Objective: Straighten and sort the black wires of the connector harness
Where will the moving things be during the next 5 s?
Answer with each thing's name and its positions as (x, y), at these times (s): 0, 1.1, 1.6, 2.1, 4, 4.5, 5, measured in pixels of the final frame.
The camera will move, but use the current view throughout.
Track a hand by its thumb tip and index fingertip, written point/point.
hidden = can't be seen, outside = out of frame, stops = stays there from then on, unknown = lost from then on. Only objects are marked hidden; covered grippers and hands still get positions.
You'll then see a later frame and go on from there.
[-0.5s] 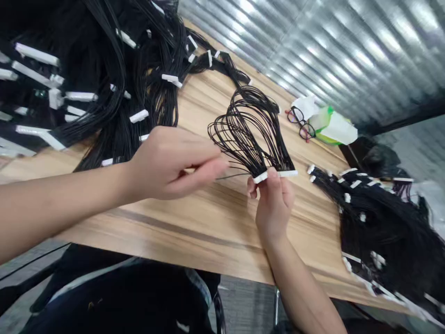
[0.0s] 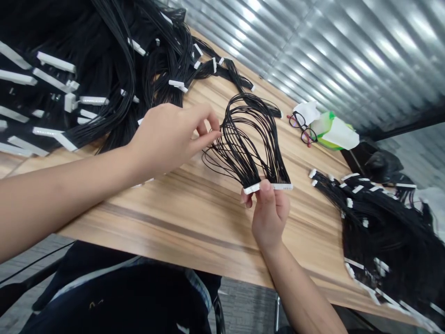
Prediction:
black wire harness with white connectors: (252, 147) (219, 162) (200, 180) (193, 181) (188, 180) (244, 143) (251, 145)
left hand: (215, 134)/(213, 130) (233, 158)/(239, 163) (223, 180)/(226, 183) (231, 181)/(229, 188) unknown
right hand: (263, 179)/(248, 197) (239, 197)/(233, 224) (236, 209)/(233, 233) (241, 203)/(236, 234) (232, 210)/(236, 240) (262, 179)/(250, 201) (262, 180)/(250, 199)

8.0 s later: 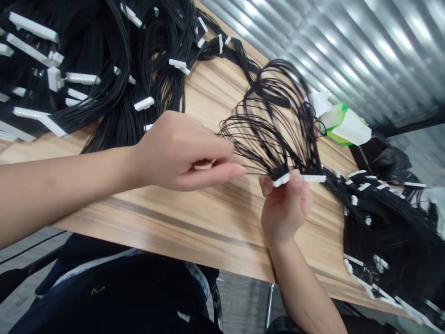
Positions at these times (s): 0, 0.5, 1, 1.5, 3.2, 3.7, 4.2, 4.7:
black wire harness with white connectors: (277, 130) (264, 131) (212, 156) (177, 187) (282, 129) (260, 134) (251, 137) (277, 131)
left hand: (240, 163)/(216, 169) (231, 137)/(211, 134) (242, 138)/(243, 141) (234, 184)/(235, 183) (234, 151)/(247, 146) (242, 172)/(244, 174) (239, 174)/(228, 173) (226, 147)/(224, 146)
right hand: (292, 168)/(274, 188) (276, 177)/(258, 192) (247, 195)/(235, 220) (254, 213)/(247, 244) (283, 175)/(268, 187) (271, 177)/(253, 193) (260, 173)/(246, 191) (295, 165)/(276, 185)

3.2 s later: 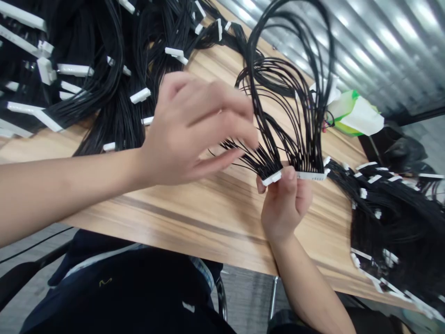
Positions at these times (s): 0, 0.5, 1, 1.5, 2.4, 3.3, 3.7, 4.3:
black wire harness with white connectors: (286, 116) (262, 123) (253, 127) (280, 119) (274, 120) (249, 132) (271, 117) (275, 120)
left hand: (235, 142)/(248, 136) (243, 164)/(245, 167) (240, 166)/(229, 166) (226, 139)/(224, 138) (237, 167)/(243, 171) (234, 167)/(231, 170) (241, 191)/(203, 183) (234, 142)/(234, 144)
right hand: (288, 166)/(271, 180) (275, 169)/(256, 186) (263, 166)/(248, 184) (301, 156)/(280, 178) (284, 175)/(266, 184) (257, 173)/(244, 187) (293, 154)/(276, 172) (290, 164)/(270, 181)

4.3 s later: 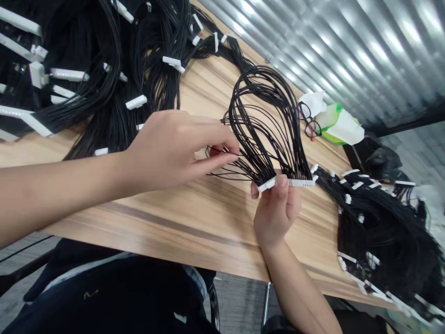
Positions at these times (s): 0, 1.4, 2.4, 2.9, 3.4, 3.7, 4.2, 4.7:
black wire harness with white connectors: (267, 132) (200, 167) (202, 154) (245, 133) (263, 131) (251, 136) (252, 134) (245, 141)
left hand: (229, 151)/(228, 153) (229, 176)/(234, 178) (237, 181)/(236, 185) (234, 154)/(237, 151) (236, 165)/(237, 155) (245, 169)/(233, 173) (242, 171)/(235, 177) (234, 184)/(232, 182)
right hand: (281, 174)/(262, 189) (232, 193)/(228, 221) (231, 191)/(225, 217) (265, 171)/(251, 184) (268, 175)/(253, 190) (262, 176)/(248, 192) (264, 177)/(248, 194) (255, 179)/(240, 196)

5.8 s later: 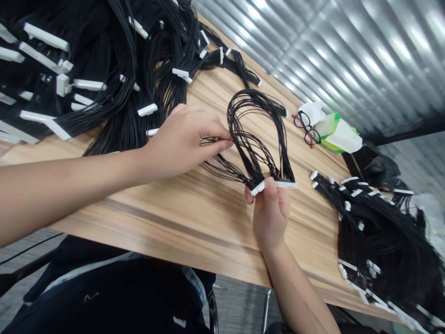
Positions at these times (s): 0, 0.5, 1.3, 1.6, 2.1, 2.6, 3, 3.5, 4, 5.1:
black wire harness with white connectors: (257, 144) (236, 150) (208, 173) (201, 174) (203, 167) (202, 163) (269, 137) (261, 136) (250, 140) (270, 139)
left hand: (235, 145)/(233, 148) (240, 165)/(229, 162) (238, 171)/(244, 172) (241, 182)/(243, 186) (240, 183)/(245, 180) (242, 183)/(242, 181) (222, 148)/(231, 130) (234, 167)/(233, 172) (239, 174)/(236, 178) (231, 157)/(227, 157)
right hand: (270, 176)/(257, 193) (268, 178)/(257, 201) (249, 196)/(236, 221) (244, 196)/(233, 222) (239, 196)/(232, 222) unknown

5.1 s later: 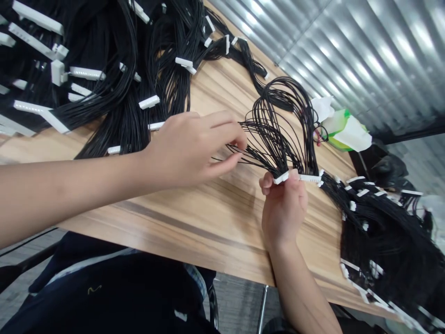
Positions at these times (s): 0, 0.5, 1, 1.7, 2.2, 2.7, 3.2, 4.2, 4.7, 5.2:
black wire harness with white connectors: (280, 135) (273, 132) (262, 139) (257, 139) (250, 140) (253, 141) (251, 144) (260, 138) stops
left hand: (237, 154)/(233, 154) (247, 163)/(245, 164) (241, 160)/(244, 166) (246, 172)/(244, 178) (253, 173)/(239, 180) (249, 178)/(239, 176) (248, 175)/(244, 175) (235, 167)/(252, 163) unknown
right hand: (292, 166)/(276, 182) (288, 171)/(267, 188) (276, 178)/(257, 193) (270, 181)/(252, 195) (264, 180)/(249, 196) (267, 181)/(251, 197) (260, 182)/(245, 196) (276, 168)/(261, 180) (273, 177)/(254, 189) (273, 178)/(254, 191)

